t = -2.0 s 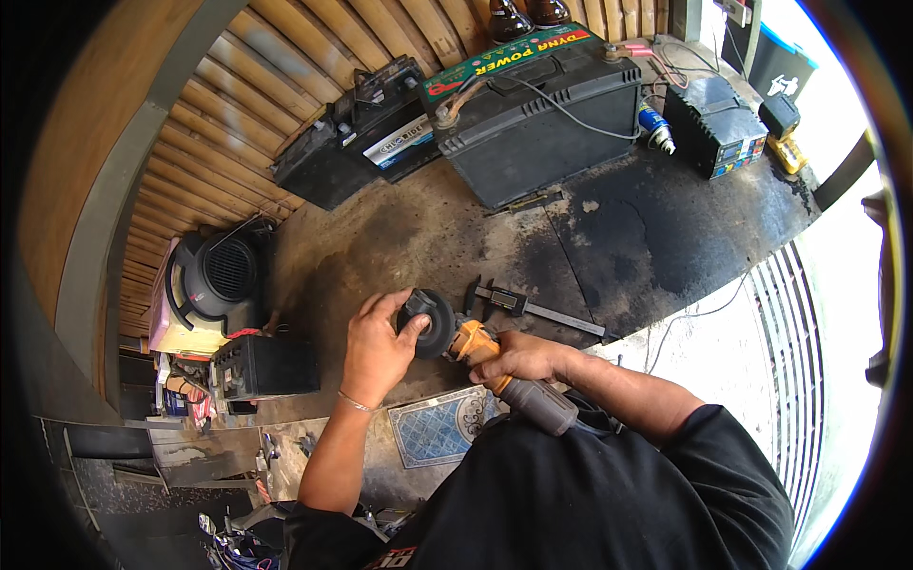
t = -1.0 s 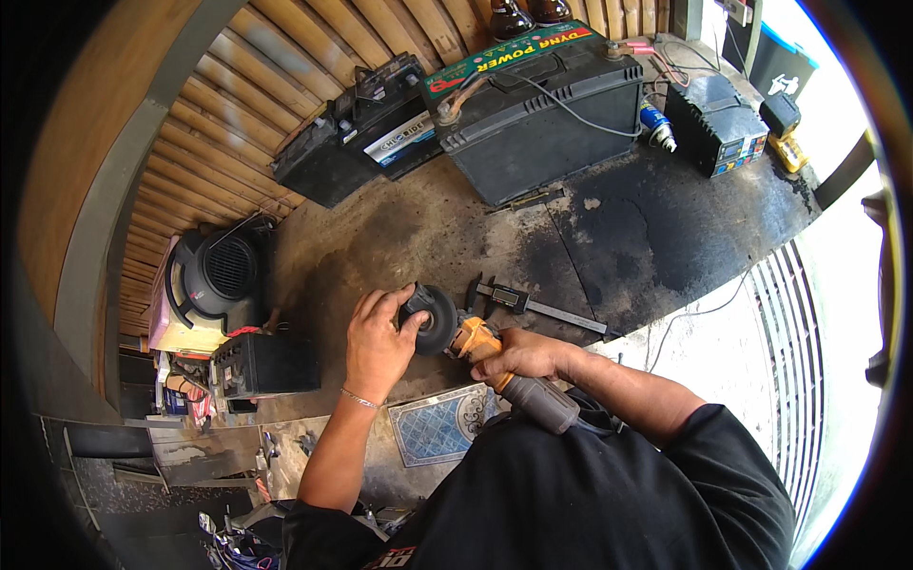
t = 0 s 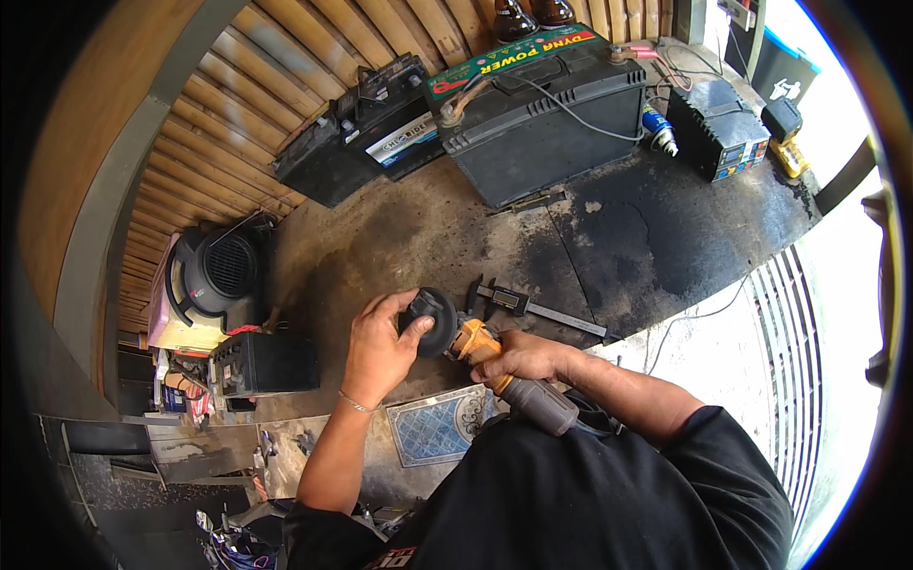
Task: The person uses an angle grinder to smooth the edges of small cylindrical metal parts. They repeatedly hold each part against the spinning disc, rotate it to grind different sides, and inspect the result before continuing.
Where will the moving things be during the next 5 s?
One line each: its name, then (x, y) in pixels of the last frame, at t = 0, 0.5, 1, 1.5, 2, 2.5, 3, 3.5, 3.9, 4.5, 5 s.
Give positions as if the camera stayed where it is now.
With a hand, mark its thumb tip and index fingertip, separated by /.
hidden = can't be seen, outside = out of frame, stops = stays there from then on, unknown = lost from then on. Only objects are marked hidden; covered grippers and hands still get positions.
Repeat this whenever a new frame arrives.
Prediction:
small dark cylindrical bushing: (419, 305) (388, 322) (394, 327) (393, 325) (400, 303) (410, 302) (412, 300) (412, 301) (412, 301) (412, 300) (375, 302)
left hand: (428, 322)/(413, 296) (366, 321)/(385, 306) (367, 340)/(401, 319) (376, 341)/(397, 307) (409, 318)/(389, 292) (423, 317)/(403, 296) (422, 313)/(401, 295) (424, 313)/(404, 299) (424, 315)/(402, 299) (424, 313)/(402, 297) (354, 303)/(372, 284)

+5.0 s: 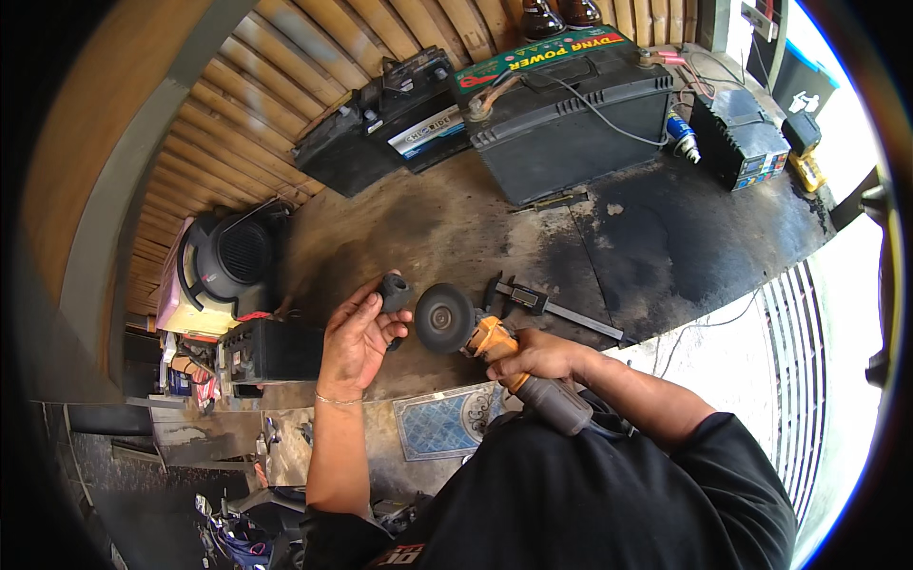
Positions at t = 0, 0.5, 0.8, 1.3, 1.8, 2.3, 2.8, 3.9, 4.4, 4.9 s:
small dark cylindrical bushing: (394, 294) (386, 314) (388, 309) (402, 306) (407, 307) (394, 299) (410, 285) (416, 288) stops
left hand: (373, 294)/(391, 276) (356, 307)/(383, 286) (384, 329)/(384, 289) (413, 327)/(393, 287) (408, 316)/(394, 281) (397, 313)/(386, 280) (418, 303)/(407, 268) (424, 308)/(412, 278) stops

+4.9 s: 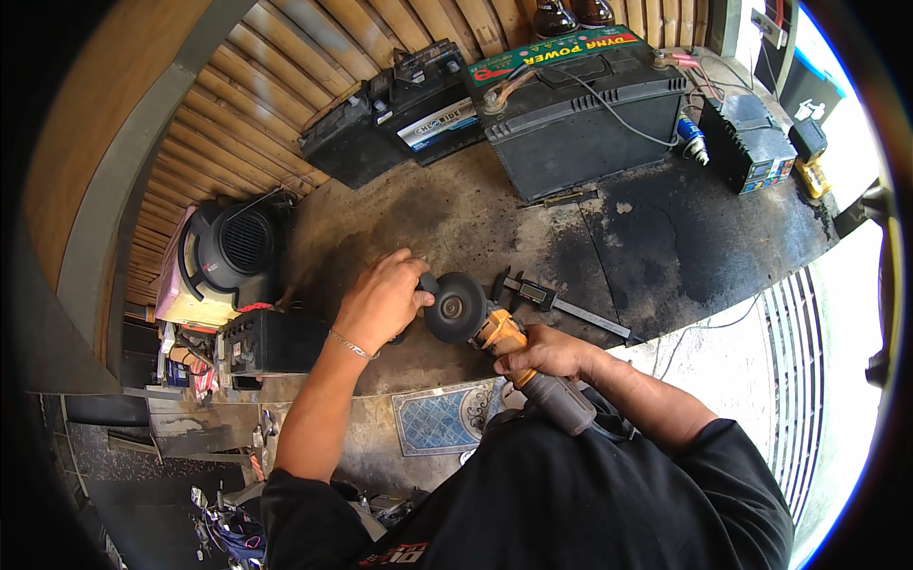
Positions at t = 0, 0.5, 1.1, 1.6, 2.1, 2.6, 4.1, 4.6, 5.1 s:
small dark cylindrical bushing: (427, 284) (426, 279) (427, 279) (424, 288) (425, 293) (426, 294) (367, 307) (477, 390) (523, 369)
left hand: (428, 299)/(423, 272) (429, 296)/(421, 266) (432, 297)/(424, 266) (430, 305)/(421, 275) (431, 307)/(424, 277) (428, 310)/(423, 280) (359, 329)/(357, 286) (458, 401)/(478, 377) (505, 382)/(527, 359)
right hand: (496, 370)/(500, 352) (496, 370)/(500, 353) (496, 370)/(501, 352) (497, 368)/(501, 351) (496, 369)/(502, 348) (496, 369)/(502, 350) (497, 364)/(503, 356) (496, 351)/(502, 350) (505, 327)/(497, 349)

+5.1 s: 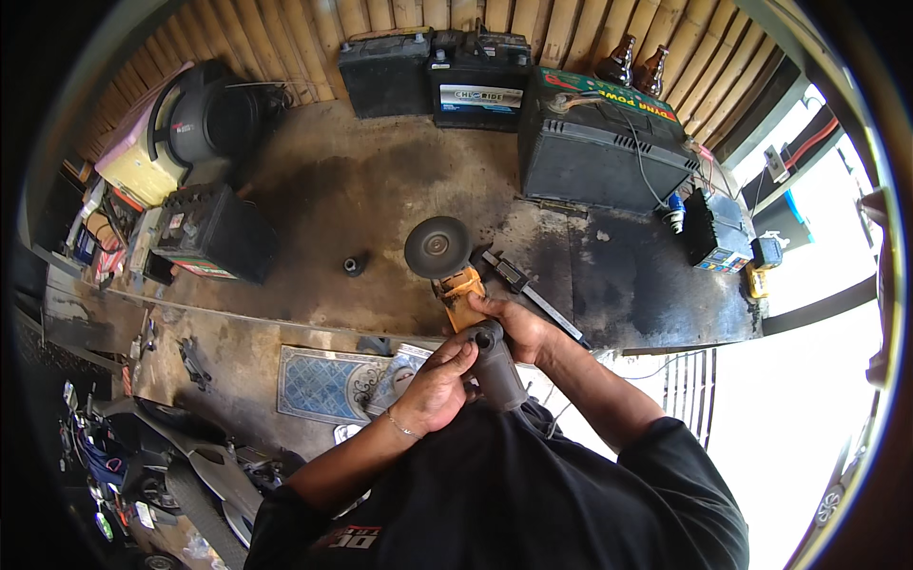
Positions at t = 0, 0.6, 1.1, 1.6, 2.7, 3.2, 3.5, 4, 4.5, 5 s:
orange and gray angle grinder: (465, 305) (448, 294) (435, 297) (421, 301) (416, 300) (422, 300) stops
small dark cylindrical bushing: (485, 336) (474, 318) (488, 308) (496, 263) (490, 229) (475, 222) (479, 221) (492, 204) (495, 215) (481, 218)
left hand: (468, 343)/(488, 330) (472, 336)/(468, 312) (464, 340)/(429, 298) (439, 356)/(409, 311) (420, 358)/(400, 316) (423, 354)/(402, 315) (428, 354)/(400, 307) stops
right hand: (471, 295)/(450, 316) (488, 287)/(460, 307) (491, 321)/(487, 296) (506, 282)/(496, 237) (494, 247)/(494, 207) (484, 240)/(472, 210) (486, 241)/(476, 209) (509, 193)/(488, 179) (495, 236)/(496, 195) (488, 233)/(482, 213)

